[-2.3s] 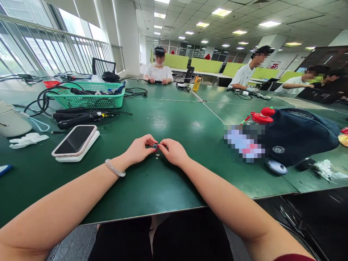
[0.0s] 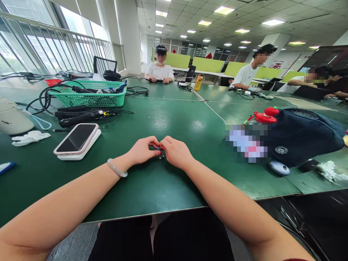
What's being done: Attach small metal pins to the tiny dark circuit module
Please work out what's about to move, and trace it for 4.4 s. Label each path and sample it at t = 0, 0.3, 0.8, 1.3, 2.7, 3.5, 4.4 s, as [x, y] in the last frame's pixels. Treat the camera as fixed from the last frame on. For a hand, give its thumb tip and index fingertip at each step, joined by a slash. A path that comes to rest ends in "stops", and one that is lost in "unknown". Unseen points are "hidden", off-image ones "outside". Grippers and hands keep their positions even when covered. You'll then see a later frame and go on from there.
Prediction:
small metal pin connector: [162, 157] [162, 157] [162, 157] [162, 157] [162, 157] [163, 158] [166, 146]
right hand: [164, 148]/[162, 148] [164, 147]/[162, 148] [163, 152]/[164, 153] [165, 153]/[165, 154] [163, 159]/[163, 156] [167, 158]/[163, 158] [169, 145]/[169, 148]

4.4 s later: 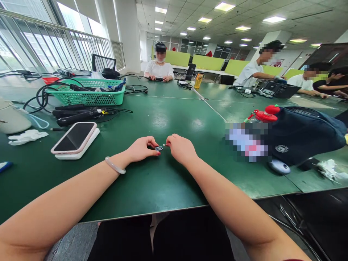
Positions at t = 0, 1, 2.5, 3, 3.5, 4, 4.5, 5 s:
right hand: [168, 144]/[168, 146] [162, 149]/[162, 145] [166, 143]/[168, 147] [167, 144]/[167, 148] [165, 148]/[165, 150] [167, 147]/[166, 148] [166, 150]/[162, 151] [162, 153]/[162, 152]

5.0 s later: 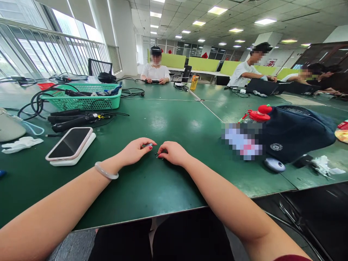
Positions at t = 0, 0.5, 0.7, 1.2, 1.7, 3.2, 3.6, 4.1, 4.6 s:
tiny dark circuit module: [148, 145] [151, 143] [155, 148] [156, 147] [156, 147] [150, 147] [150, 148] [152, 150] [152, 150]
left hand: [153, 147]/[156, 145] [153, 147]/[156, 140] [157, 152]/[160, 143] [156, 151]/[160, 143] [157, 153]/[160, 142] [152, 150]/[156, 145] [152, 150]/[156, 147] [156, 154]/[153, 148] [156, 155]/[152, 149]
right hand: [159, 156]/[159, 155] [160, 148]/[160, 150] [159, 148]/[160, 150] [158, 147]/[159, 150] [159, 145]/[160, 148] [162, 155]/[163, 156] [162, 152]/[162, 155] [158, 148]/[157, 150] [155, 150]/[154, 151]

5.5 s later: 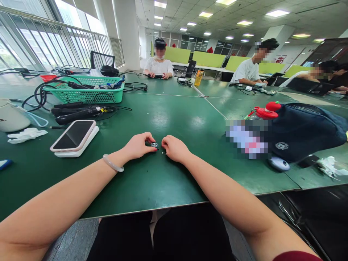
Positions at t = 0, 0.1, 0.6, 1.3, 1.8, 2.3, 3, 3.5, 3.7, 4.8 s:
left hand: [157, 149]/[153, 144] [157, 150]/[154, 144] [159, 151]/[154, 146] [157, 149]/[153, 144] [158, 150]/[153, 145] [158, 143]/[152, 140] [157, 142]/[152, 139] [157, 142]/[152, 138] [157, 142]/[152, 139] [159, 150]/[156, 143]
right hand: [164, 145]/[163, 147] [163, 143]/[161, 145] [159, 146]/[158, 147] [161, 145]/[160, 145] [160, 145]/[160, 147] [160, 141]/[158, 141] [160, 143]/[157, 141] [164, 154]/[167, 152] [164, 151]/[166, 152] [169, 148]/[169, 149]

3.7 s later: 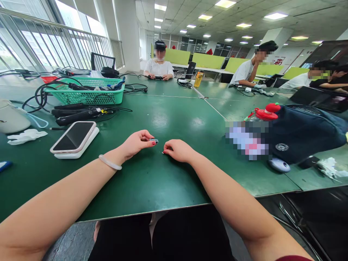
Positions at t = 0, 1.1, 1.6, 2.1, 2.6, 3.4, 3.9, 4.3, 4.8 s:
tiny dark circuit module: [154, 141] [157, 146] [158, 148] [158, 146] [157, 145] hidden hidden hidden hidden
left hand: [157, 144]/[152, 140] [159, 151]/[156, 144] [161, 154]/[156, 148] [161, 153]/[156, 147] [160, 148]/[162, 143] [114, 134]/[116, 133] [116, 131]/[115, 128] [125, 131]/[123, 132] [156, 146]/[156, 149]
right hand: [164, 152]/[166, 153] [169, 149]/[170, 151] [162, 146]/[161, 148] [162, 147]/[161, 145] [156, 151]/[162, 149] [167, 138]/[169, 144] [166, 140]/[167, 146] [165, 143]/[166, 148] [168, 148]/[166, 143]

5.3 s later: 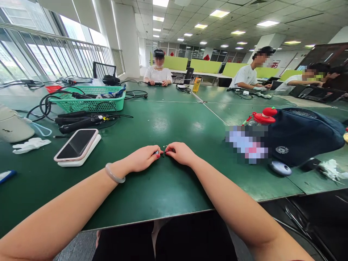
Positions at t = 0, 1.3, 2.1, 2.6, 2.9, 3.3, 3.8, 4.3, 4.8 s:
tiny dark circuit module: [158, 153] [156, 148] [154, 146] [161, 149] stops
left hand: [160, 155]/[162, 156] [158, 150]/[161, 151] [156, 147]/[160, 144] [161, 154]/[165, 146] [163, 155]/[166, 146] [162, 155]/[165, 145] [162, 156]/[166, 143] stops

